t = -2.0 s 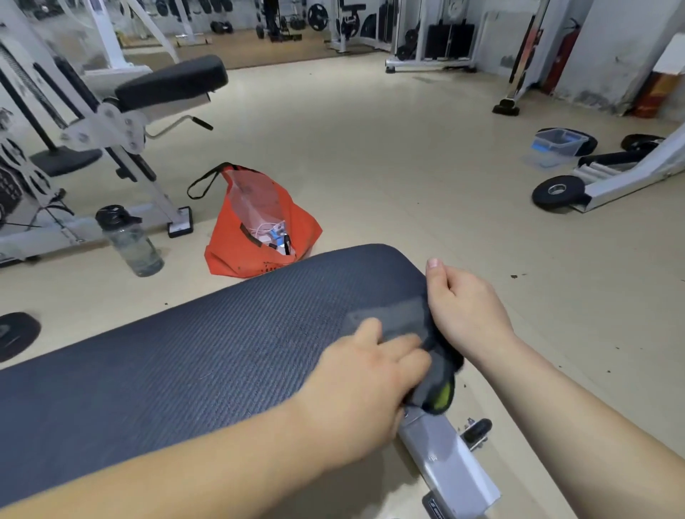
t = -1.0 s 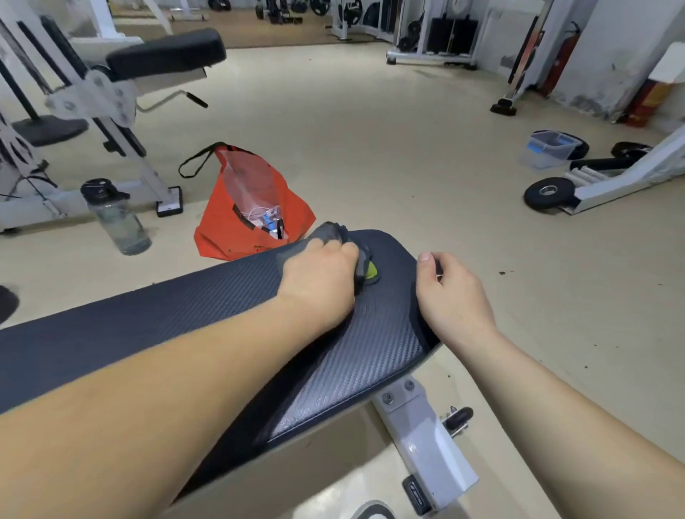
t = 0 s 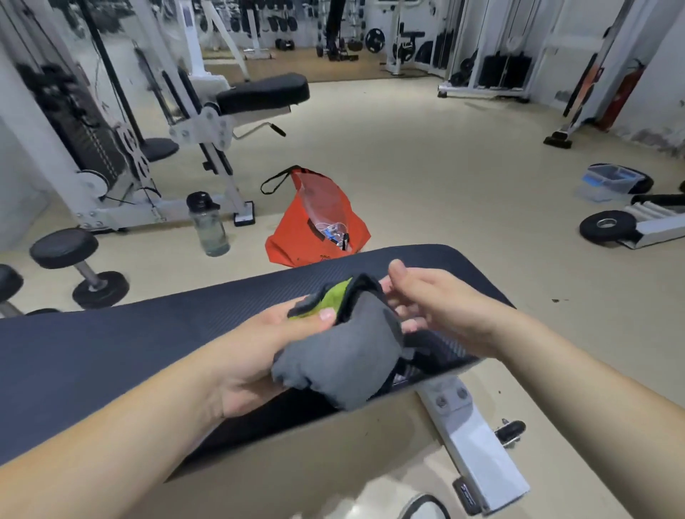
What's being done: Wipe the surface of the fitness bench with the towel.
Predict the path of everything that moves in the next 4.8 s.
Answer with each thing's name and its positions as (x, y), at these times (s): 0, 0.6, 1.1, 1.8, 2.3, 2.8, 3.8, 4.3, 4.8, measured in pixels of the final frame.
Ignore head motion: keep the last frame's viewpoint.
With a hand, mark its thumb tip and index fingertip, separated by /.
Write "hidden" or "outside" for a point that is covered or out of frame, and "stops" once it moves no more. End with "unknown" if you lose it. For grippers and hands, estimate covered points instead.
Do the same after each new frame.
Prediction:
grey and green towel: (345, 345) (395, 326) (422, 290) (392, 263) (354, 283) (406, 255) (340, 274) (318, 262) (291, 260)
left hand: (333, 324)/(341, 328) (350, 291)/(358, 306) (337, 339)/(332, 322) (327, 331)/(322, 294) (330, 332)/(323, 300) (329, 329)/(323, 293) (249, 340)/(245, 311) (211, 335)/(207, 314) (177, 341)/(177, 338)
right hand: (385, 264)/(376, 303) (393, 272)/(409, 268) (397, 312)/(404, 293) (398, 285)/(387, 262) (350, 311)/(340, 283) (406, 269)/(401, 257) (317, 284)/(333, 282) (297, 274)/(318, 272) (273, 266)/(285, 264)

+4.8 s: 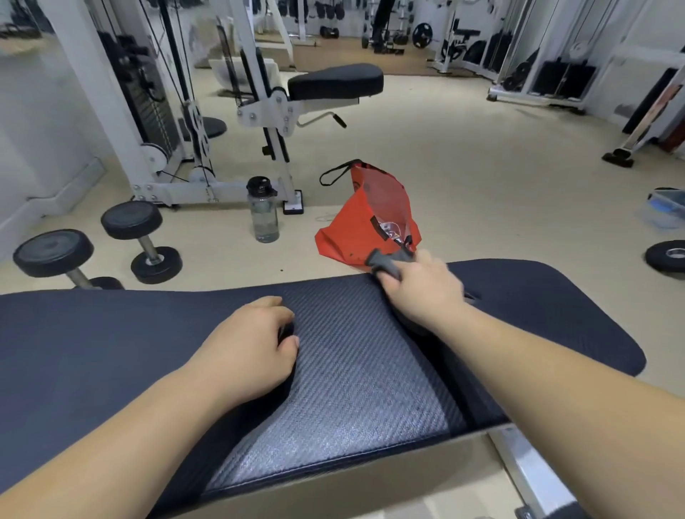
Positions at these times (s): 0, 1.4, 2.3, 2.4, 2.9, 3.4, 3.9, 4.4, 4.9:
grey and green towel: (394, 263) (272, 321) (259, 303) (211, 333) (271, 287) (252, 314) (160, 380) (198, 294) (40, 450)
left hand: (294, 338)/(288, 334) (208, 378)/(203, 352) (156, 391)/(158, 357) (148, 393)/(154, 358) (152, 393)/(152, 383) (115, 391)/(129, 379) (16, 468)/(34, 450) (15, 427)/(24, 408) outside
right hand: (379, 268)/(383, 267) (239, 355)/(244, 329) (225, 322)/(242, 307) (182, 375)/(197, 345) (242, 299)/(262, 290) (229, 339)/(242, 319) (133, 397)/(145, 380) (171, 291)/(191, 291) outside/(43, 459)

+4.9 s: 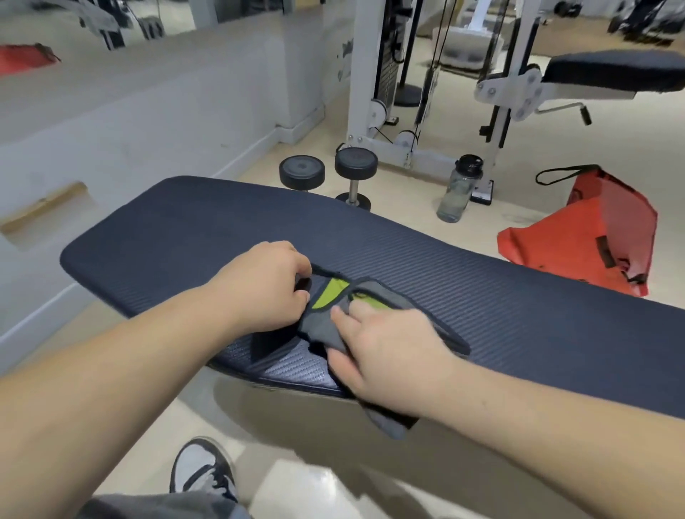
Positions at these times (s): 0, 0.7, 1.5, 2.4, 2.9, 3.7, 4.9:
grey and green towel: (359, 316) (298, 312) (269, 308) (208, 269) (264, 227) (154, 236) (83, 217)
left hand: (307, 290)/(308, 279) (250, 275)/(265, 271) (207, 272)/(239, 270) (136, 264)/(163, 262) (138, 264)/(165, 263) (72, 267)/(95, 253) (34, 275)/(32, 243)
right hand: (337, 353)/(348, 322) (281, 355)/(286, 322) (243, 351)/(247, 319) (187, 305)/(201, 282) (237, 249)/(256, 233) (115, 269)/(138, 249) (43, 231)/(69, 231)

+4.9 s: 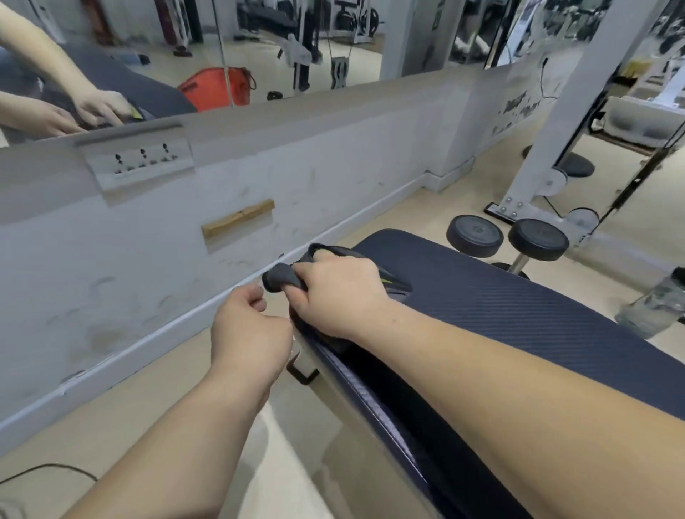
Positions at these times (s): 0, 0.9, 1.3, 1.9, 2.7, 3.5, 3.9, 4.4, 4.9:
grey and green towel: (321, 265) (380, 238) (438, 239) (605, 315) outside hidden hidden hidden hidden
left hand: (270, 325)/(272, 284) (336, 307)/(351, 283) (390, 302)/(406, 285) (633, 387)/(637, 379) outside unknown
right hand: (287, 275)/(299, 275) (371, 247)/(380, 244) (434, 229)/(441, 239) (612, 307)/(610, 304) outside unknown

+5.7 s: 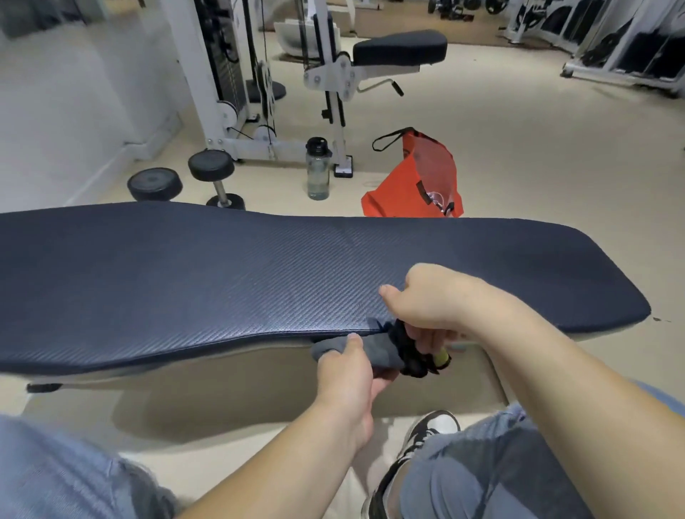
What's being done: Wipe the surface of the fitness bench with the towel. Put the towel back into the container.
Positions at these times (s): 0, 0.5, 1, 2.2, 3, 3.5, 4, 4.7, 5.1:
grey and green towel: (383, 349) (180, 365) outside outside (166, 265) (298, 204) outside hidden hidden
left hand: (354, 338)/(365, 341) (112, 360)/(134, 356) outside outside (117, 208)/(166, 220) (293, 182)/(302, 186) outside unknown
right hand: (385, 288)/(413, 334) (177, 305)/(207, 316) (37, 299)/(71, 317) outside (178, 219)/(180, 248) (326, 160)/(317, 186) outside unknown

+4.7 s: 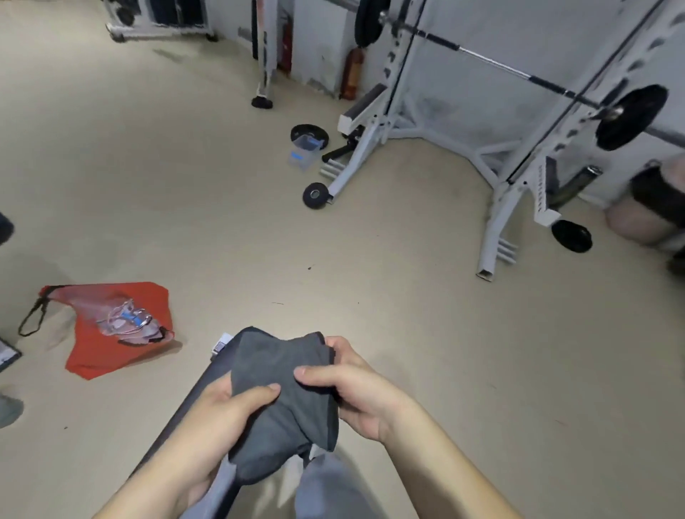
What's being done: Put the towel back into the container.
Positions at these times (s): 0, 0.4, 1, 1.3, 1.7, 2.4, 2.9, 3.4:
grey and green towel: (285, 401) (402, 292) (392, 174) (340, 116) (300, 60) (275, 29) (287, 83) (302, 135)
left hand: (277, 394)/(288, 378) (398, 290)/(394, 283) (377, 174)/(378, 163) (326, 111)/(330, 106) (287, 52)/(286, 62) (264, 21)/(268, 20) (278, 78)/(279, 80) (296, 131)/(298, 131)
right hand: (296, 376)/(308, 354) (418, 283)/(413, 267) (399, 148)/(397, 157) (347, 92)/(344, 99) (305, 37)/(304, 48) (283, 27)/(285, 25) (297, 80)/(298, 83) (308, 136)/(311, 131)

